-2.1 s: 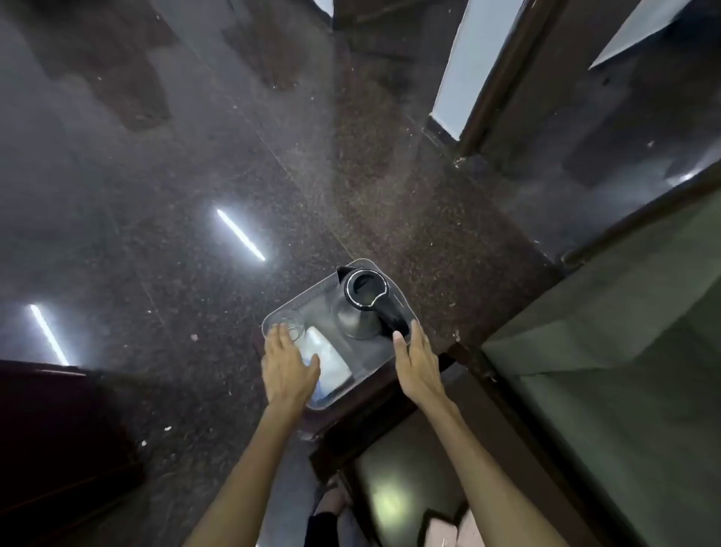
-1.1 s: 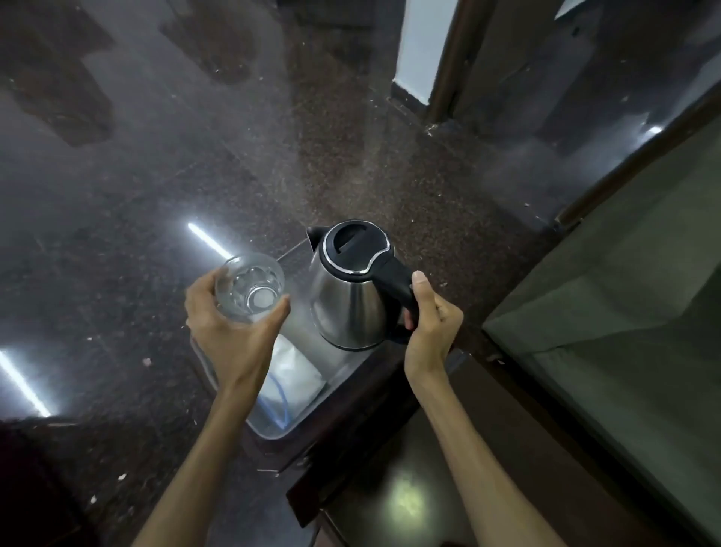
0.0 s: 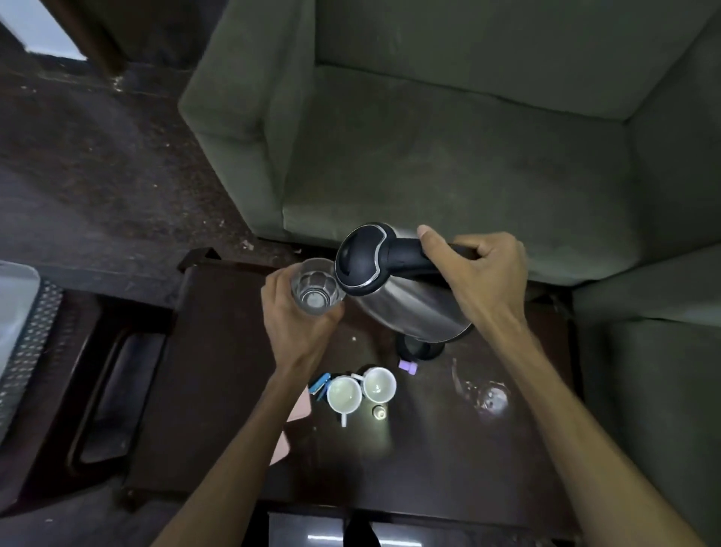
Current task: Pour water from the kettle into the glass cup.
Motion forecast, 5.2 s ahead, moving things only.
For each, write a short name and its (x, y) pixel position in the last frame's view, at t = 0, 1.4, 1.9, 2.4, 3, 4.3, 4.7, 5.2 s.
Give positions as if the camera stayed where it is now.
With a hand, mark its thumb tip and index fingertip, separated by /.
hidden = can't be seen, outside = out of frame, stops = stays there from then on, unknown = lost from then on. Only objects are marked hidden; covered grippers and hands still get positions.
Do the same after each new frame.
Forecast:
steel electric kettle: (403, 280) (442, 313) (446, 317) (448, 317) (449, 318) (452, 319) (445, 315) (278, 312)
clear glass cup: (317, 286) (366, 319) (365, 321) (368, 324) stops
left hand: (341, 300)/(310, 266) (383, 335)/(357, 305) (383, 338)/(356, 307) (383, 342)/(360, 310) (385, 343)/(360, 311) (388, 347)/(363, 319) (378, 338)/(354, 313) (187, 331)/(200, 309)
right hand: (422, 226)/(452, 277) (416, 264)/(465, 282) (420, 270)/(469, 291) (423, 271)/(474, 292) (427, 275)/(476, 293) (478, 275)/(512, 310) (483, 271)/(496, 310) (288, 259)/(296, 303)

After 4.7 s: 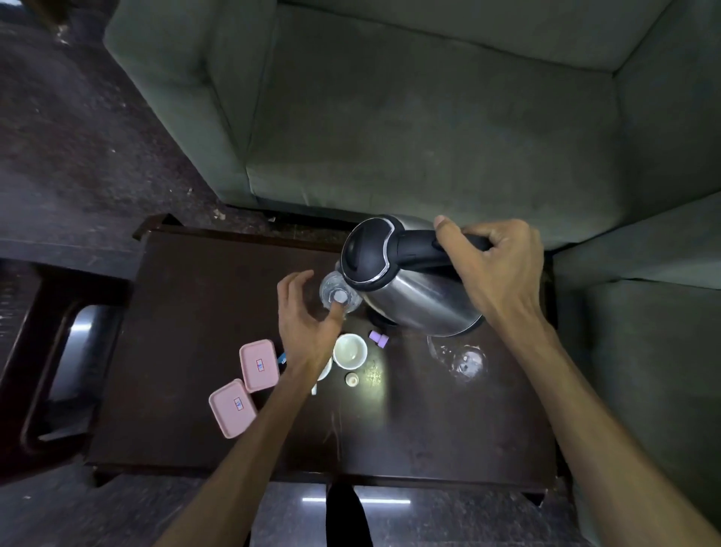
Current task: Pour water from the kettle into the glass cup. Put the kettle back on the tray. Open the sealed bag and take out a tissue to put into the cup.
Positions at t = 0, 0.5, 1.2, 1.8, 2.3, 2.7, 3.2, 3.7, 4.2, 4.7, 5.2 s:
steel electric kettle: (410, 274) (248, 274) outside outside outside stops
zip bag of tissues with blue seal: hidden outside outside outside outside outside (70, 332) (217, 362) (233, 363) (238, 356) (235, 346)
left hand: (340, 300)/(316, 275) (110, 293)/(126, 269) outside outside outside outside (51, 350)/(41, 352) (225, 390)/(226, 388) (238, 401)/(238, 396) (234, 385)/(229, 384) (222, 370)/(218, 372)
right hand: (442, 217)/(459, 263) (213, 204)/(228, 257) outside outside outside outside (122, 360)/(141, 358) (245, 388)/(236, 387) (259, 384)/(272, 377) (251, 377)/(257, 386) (244, 364)/(248, 375)

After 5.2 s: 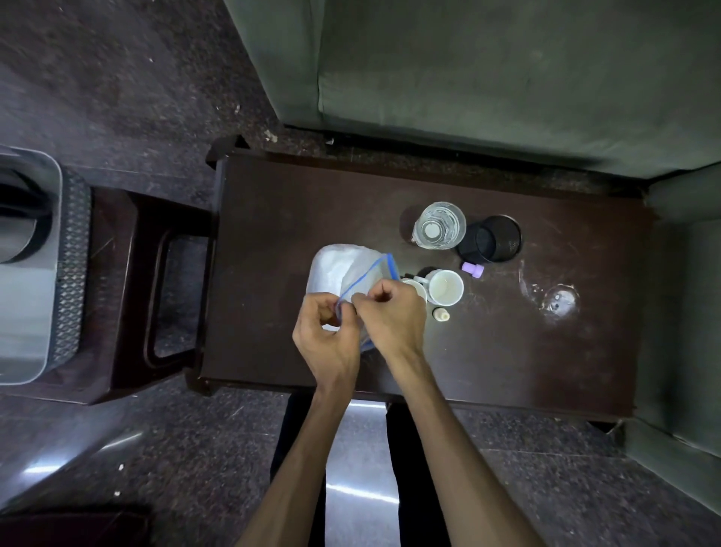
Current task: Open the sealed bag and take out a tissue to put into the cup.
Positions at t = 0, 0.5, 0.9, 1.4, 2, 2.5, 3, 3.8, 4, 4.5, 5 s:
zip bag of tissues with blue seal: (349, 282) (359, 289) (365, 294) (329, 286) (350, 281) (391, 271) (391, 279) (373, 267) (371, 267) (322, 269) (285, 248)
white tissue: hidden hidden hidden (371, 302) (393, 296) (539, 246) (490, 234) (502, 239) stops
left hand: (340, 306)/(339, 307) (376, 321)/(373, 323) (363, 326)/(358, 329) (343, 309)/(337, 321) (372, 298)/(362, 310) (409, 287)/(405, 296) (408, 302)/(405, 307) (397, 290)/(390, 299) (398, 310)/(390, 298) (329, 322)/(321, 296) (331, 292)/(321, 272)
right hand: (359, 300)/(367, 311) (379, 318)/(395, 330) (402, 324)/(402, 308) (378, 291)/(363, 299) (391, 305)/(383, 297) (560, 258)/(555, 234) (497, 238)/(516, 216) (400, 284)/(395, 295) (397, 296)/(385, 303) (320, 288)/(320, 288) (369, 260)/(371, 253)

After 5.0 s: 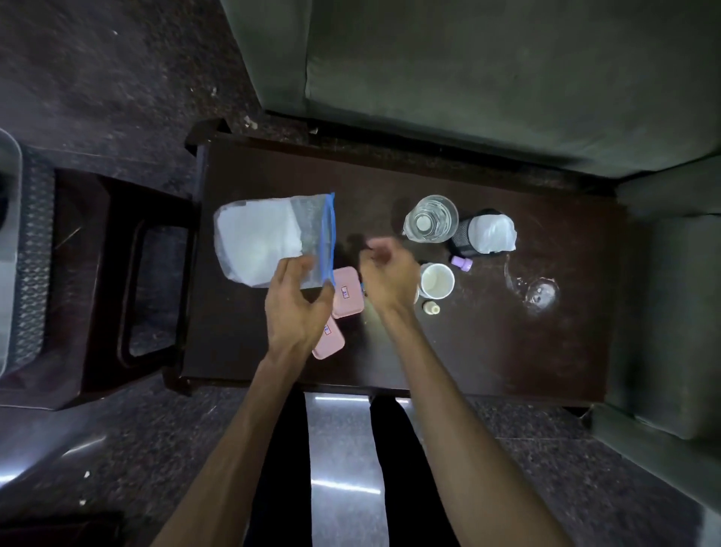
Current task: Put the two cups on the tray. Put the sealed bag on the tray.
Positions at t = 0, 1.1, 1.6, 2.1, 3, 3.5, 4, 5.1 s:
zip bag of tissues with blue seal: (275, 239) (280, 235) (280, 235) (280, 235) (280, 235) (287, 241) (202, 229) outside
white mug: hidden (383, 283) (71, 290) outside outside stops
white mug: (436, 281) (427, 272) (142, 238) outside outside stops
left hand: (326, 285)/(316, 264) (396, 312)/(396, 315) (119, 302)/(120, 302) outside (113, 293)/(114, 284) (264, 222)/(257, 186) (157, 220)/(157, 203) outside
right hand: (365, 252)/(366, 245) (426, 296)/(424, 293) (159, 268)/(148, 267) outside (132, 265)/(131, 261) (272, 288)/(274, 291) (227, 239)/(230, 227) outside

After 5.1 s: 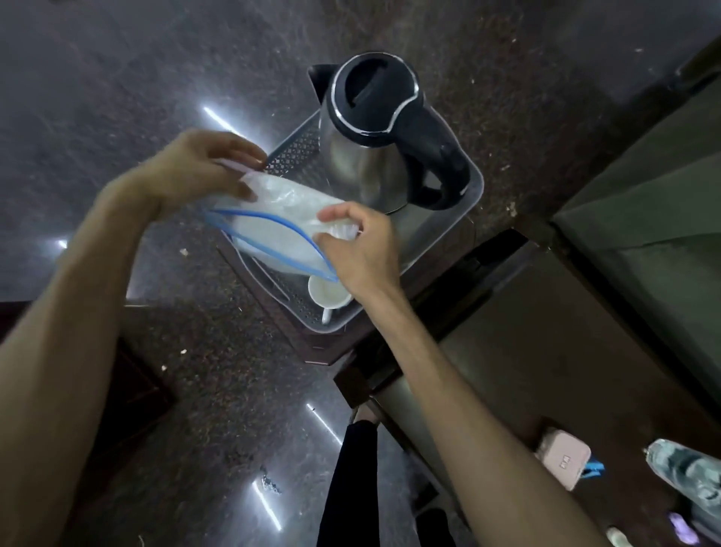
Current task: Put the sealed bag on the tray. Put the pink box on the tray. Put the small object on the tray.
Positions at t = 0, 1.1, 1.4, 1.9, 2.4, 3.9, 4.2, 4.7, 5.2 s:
zip bag of tissues with blue seal: (282, 223) (291, 227) (292, 222) (299, 207) stops
small pink box: (518, 480) (518, 480) (518, 480) (518, 480) (518, 480) (346, 277) (277, 201) (271, 226) (269, 223)
small pink box: (564, 458) (564, 458) (564, 458) (564, 458) (564, 458) (398, 308) (309, 238) (295, 258) (297, 255)
left hand: (245, 200)/(262, 163) (303, 265)/(257, 232) (307, 260)/(268, 227) (444, 310)/(445, 300) (573, 479)/(580, 471) (363, 312)/(331, 240) (286, 235)/(271, 176) (275, 234)/(264, 207) (382, 286)/(383, 272)
right hand: (320, 240)/(319, 220) (294, 271)/(308, 277) (307, 259)/(313, 263) (463, 305)/(449, 291) (595, 482)/(570, 456) (421, 324)/(433, 295) (330, 249)/(336, 227) (319, 250)/(325, 233) (399, 281)/(401, 275)

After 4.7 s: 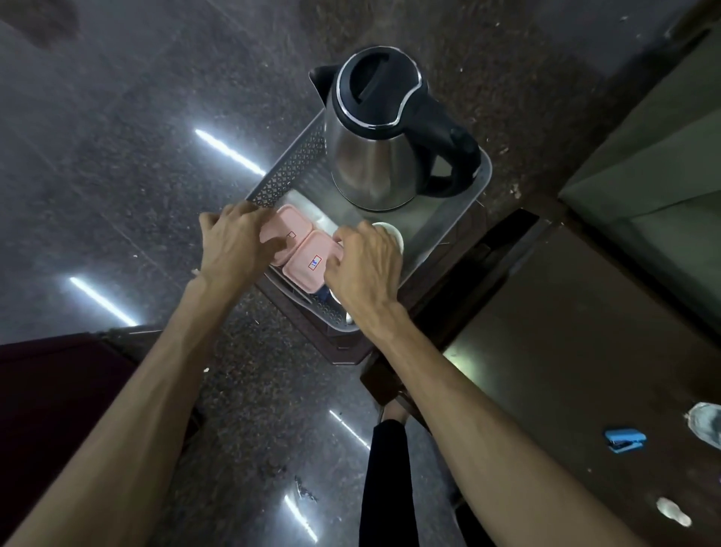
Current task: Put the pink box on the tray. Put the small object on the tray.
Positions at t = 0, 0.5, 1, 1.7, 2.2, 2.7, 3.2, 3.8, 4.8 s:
small purple bottle: outside outside outside outside outside (665, 440) (442, 257) (364, 242) hidden
small cream bottle: (674, 512) (674, 512) (674, 512) (674, 512) (671, 510) (622, 424) (398, 257) (348, 216) (348, 216)
left hand: (290, 240)/(276, 215) (404, 278)/(403, 264) (620, 440)/(621, 428) (644, 470)/(644, 443) (682, 542)/(692, 512) (652, 441)/(656, 436) (417, 266)/(411, 260) (356, 244)/(344, 230) (649, 477)/(645, 454)
right hand: (335, 250)/(340, 233) (420, 270)/(421, 264) (638, 442)/(635, 431) outside outside (666, 444)/(671, 452) (440, 260)/(451, 274) (382, 243)/(386, 237) (641, 451)/(658, 449)

